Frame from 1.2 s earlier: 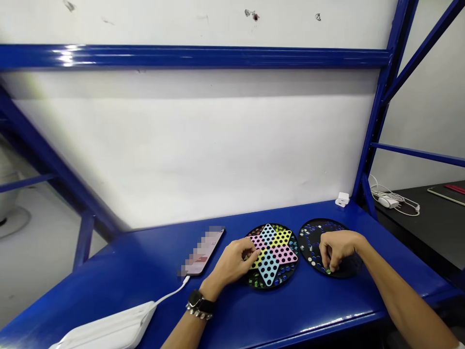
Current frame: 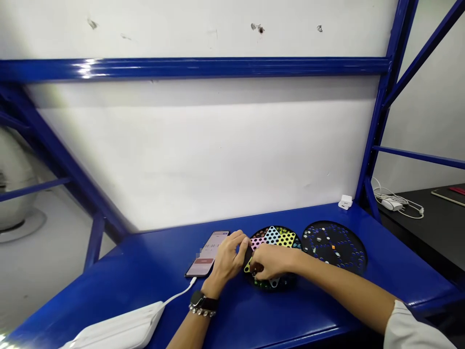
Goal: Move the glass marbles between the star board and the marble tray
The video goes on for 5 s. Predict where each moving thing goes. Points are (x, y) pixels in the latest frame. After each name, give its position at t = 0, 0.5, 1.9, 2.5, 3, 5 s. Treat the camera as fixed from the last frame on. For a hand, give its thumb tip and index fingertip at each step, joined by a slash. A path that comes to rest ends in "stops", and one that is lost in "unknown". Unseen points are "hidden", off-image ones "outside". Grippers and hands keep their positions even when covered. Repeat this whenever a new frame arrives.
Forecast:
left hand: (248, 238)/(250, 250) (252, 239)/(251, 252) (255, 241)/(253, 254) (255, 241)/(253, 255) (255, 241)/(254, 255) (251, 243)/(247, 260)
right hand: (257, 277)/(256, 279) (276, 247)/(275, 245) (304, 239)/(305, 236) stops

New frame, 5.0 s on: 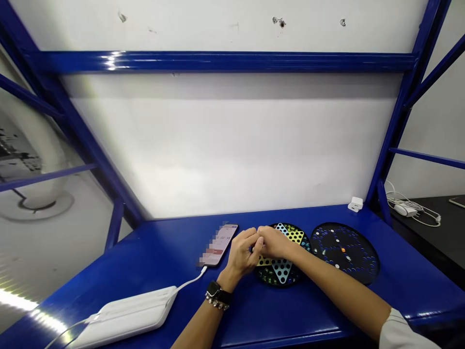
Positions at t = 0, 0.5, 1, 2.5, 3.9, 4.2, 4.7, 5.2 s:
left hand: (261, 237)/(256, 253) (272, 242)/(265, 258) (271, 242)/(265, 257) (271, 240)/(265, 256) (250, 233)/(256, 230) (255, 232)/(260, 232) (260, 234)/(263, 239) (260, 233)/(263, 240)

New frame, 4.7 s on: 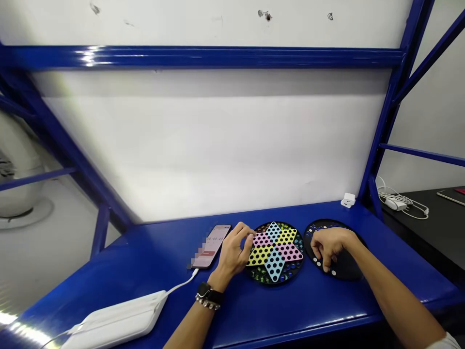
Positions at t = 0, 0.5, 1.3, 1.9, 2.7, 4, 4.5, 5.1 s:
round black marble tray with printed game on reverse: (336, 249) (336, 249) (336, 249) (336, 249) (336, 249) (336, 249) (336, 229) (290, 226)
orange marble: (332, 243) (332, 243) (332, 243) (329, 242) hidden (296, 269) stops
right hand: (329, 274)/(323, 260) (322, 264)/(319, 260) (258, 244)/(258, 244) (329, 247)/(330, 244) (300, 248)/(295, 250) (309, 261)/(316, 254) (316, 231)/(317, 234) (317, 209)/(316, 215)

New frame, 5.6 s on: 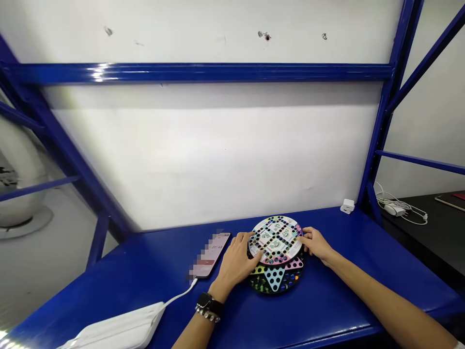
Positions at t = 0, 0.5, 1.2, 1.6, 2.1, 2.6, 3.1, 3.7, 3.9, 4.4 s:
round black marble tray with printed game on reverse: (275, 240) (275, 259) (275, 261) (274, 261) (273, 260) (293, 245) (327, 225) (324, 235) stops
left hand: (260, 250)/(255, 236) (262, 254)/(256, 238) (270, 262)/(262, 237) (269, 260)/(261, 237) (255, 248)/(251, 237) (249, 235)/(254, 231) (258, 243)/(260, 241) (260, 242)/(261, 242) (260, 244)/(262, 244) (261, 244)/(262, 247)
right hand: (297, 237)/(299, 231) (297, 242)/(297, 233) (286, 266)/(284, 239) (286, 267)/(286, 237) (289, 250)/(294, 228) (312, 216)/(306, 218) (320, 235)/(314, 230) (293, 248)/(297, 244) (293, 245)/(297, 247) (296, 243)/(298, 253)

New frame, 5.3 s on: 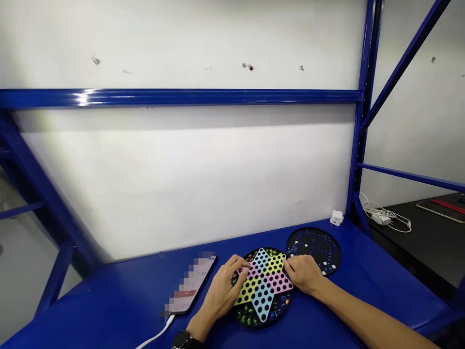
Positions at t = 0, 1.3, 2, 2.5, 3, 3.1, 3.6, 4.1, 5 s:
round black star-pattern Chinese checkers board: (262, 286) (262, 286) (262, 286) (262, 286) (262, 286) (262, 286) (262, 286) (262, 286) (265, 305)
orange marble: (287, 302) (287, 302) (287, 302) (287, 302) (287, 302) (287, 302) (287, 302) (287, 302) (277, 344)
left hand: (248, 268)/(250, 272) (248, 267)/(251, 275) (248, 267)/(252, 277) (249, 267)/(252, 280) (250, 269)/(252, 281) (250, 268)/(252, 280) (250, 268)/(252, 280) (253, 273)/(253, 278) (251, 272)/(252, 272)
right hand: (285, 259)/(290, 273) (285, 268)/(292, 276) (289, 274)/(288, 276) (283, 277)/(288, 282) (281, 272)/(292, 285) (281, 272)/(293, 285) (296, 244)/(302, 258) (281, 277)/(279, 268) (279, 273)/(289, 278)

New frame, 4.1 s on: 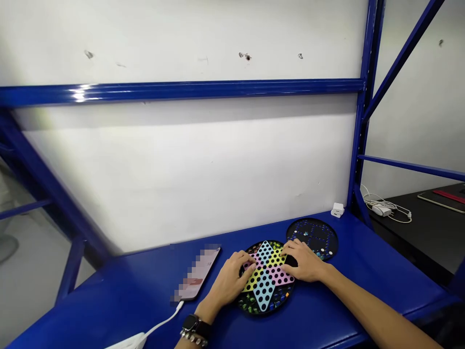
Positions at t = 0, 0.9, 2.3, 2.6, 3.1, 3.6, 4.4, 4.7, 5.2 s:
round black star-pattern Chinese checkers board: (264, 277) (267, 292) stops
orange marble: (287, 295) (280, 326) hidden (279, 331) stops
right hand: (283, 266)/(281, 258) (281, 262)/(291, 267) (278, 253)/(289, 264) (279, 253)/(289, 264) (297, 233)/(304, 241) (280, 258)/(286, 262) (296, 232)/(304, 242) (292, 242)/(292, 240) (280, 265)/(280, 259)

